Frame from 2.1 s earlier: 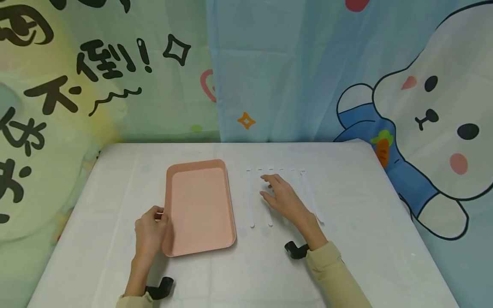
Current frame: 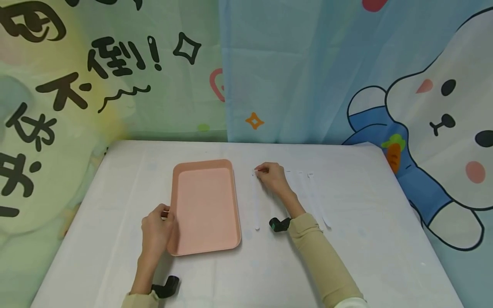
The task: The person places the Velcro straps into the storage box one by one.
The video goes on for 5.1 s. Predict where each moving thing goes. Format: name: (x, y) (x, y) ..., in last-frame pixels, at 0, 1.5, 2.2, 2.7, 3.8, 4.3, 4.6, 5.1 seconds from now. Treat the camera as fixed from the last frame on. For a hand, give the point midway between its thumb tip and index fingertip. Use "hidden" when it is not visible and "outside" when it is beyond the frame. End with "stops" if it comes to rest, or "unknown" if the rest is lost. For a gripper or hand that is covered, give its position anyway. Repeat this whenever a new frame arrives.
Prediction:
white Velcro strap: (256, 201) (254, 197) (237, 197) (221, 202) (196, 209) (184, 217) (182, 219) (182, 221)
right hand: (266, 171) (265, 159) (247, 159) (232, 163) (208, 173) (196, 181) stops

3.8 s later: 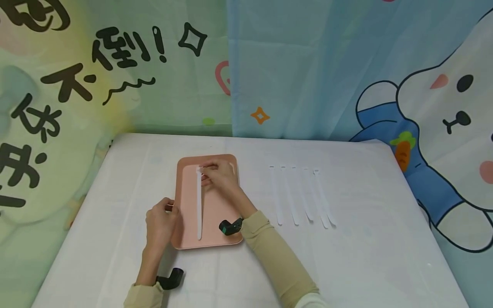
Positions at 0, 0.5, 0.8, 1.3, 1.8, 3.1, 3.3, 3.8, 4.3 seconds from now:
white Velcro strap: (200, 204) (188, 212) (185, 213) stops
right hand: (212, 168) (200, 175) (198, 177) (199, 179) (203, 177) (242, 169) (250, 168) (271, 169) (281, 169)

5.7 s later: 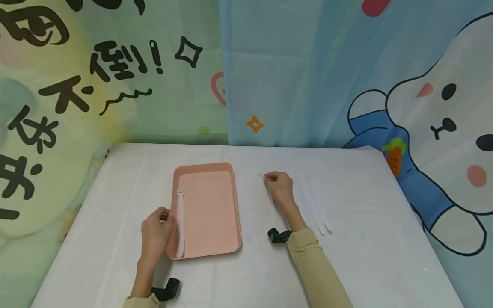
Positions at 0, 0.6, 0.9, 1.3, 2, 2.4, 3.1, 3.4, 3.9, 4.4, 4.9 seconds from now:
white Velcro strap: (269, 203) (268, 203) (266, 203) (261, 201) (249, 201) (239, 202) (220, 207) (215, 210) (203, 214) (197, 219) (193, 222)
right hand: (275, 177) (274, 175) (272, 172) (271, 169) (262, 166) (252, 165) (233, 171) (227, 174) (216, 180) (208, 186) (205, 191)

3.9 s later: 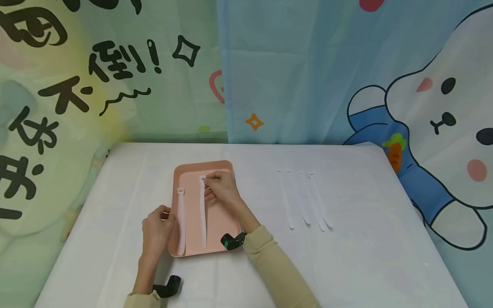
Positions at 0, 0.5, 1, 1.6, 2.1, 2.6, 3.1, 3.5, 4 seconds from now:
white Velcro strap: (203, 212) (197, 217) stops
right hand: (215, 178) (208, 185) (205, 189) (206, 190) (211, 188) (213, 188) (221, 187) (231, 183) (244, 178)

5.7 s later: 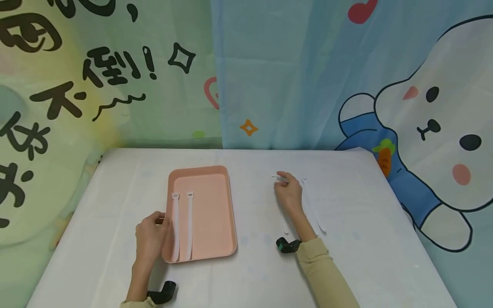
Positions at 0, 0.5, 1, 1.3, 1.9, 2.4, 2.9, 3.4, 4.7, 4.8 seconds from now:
white Velcro strap: (280, 205) (280, 205) (280, 205) (280, 205) (279, 204) (275, 203) (262, 204) (253, 204) (227, 205) (225, 205)
right hand: (286, 176) (284, 175) (283, 178) (283, 176) (281, 176) (277, 173) (273, 171) (266, 170) (240, 168) (237, 169)

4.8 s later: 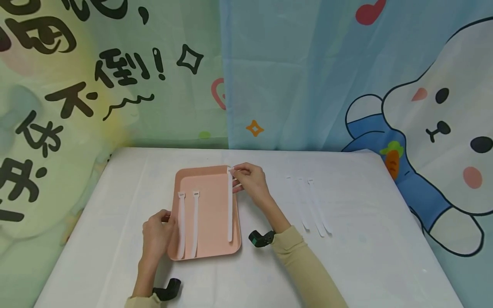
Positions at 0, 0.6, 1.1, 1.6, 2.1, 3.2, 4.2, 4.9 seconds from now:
white Velcro strap: (230, 204) (215, 210) (210, 214) (205, 221) stops
right hand: (243, 169) (228, 175) (219, 178) (217, 184) (217, 187) (221, 188) (254, 182) (289, 187)

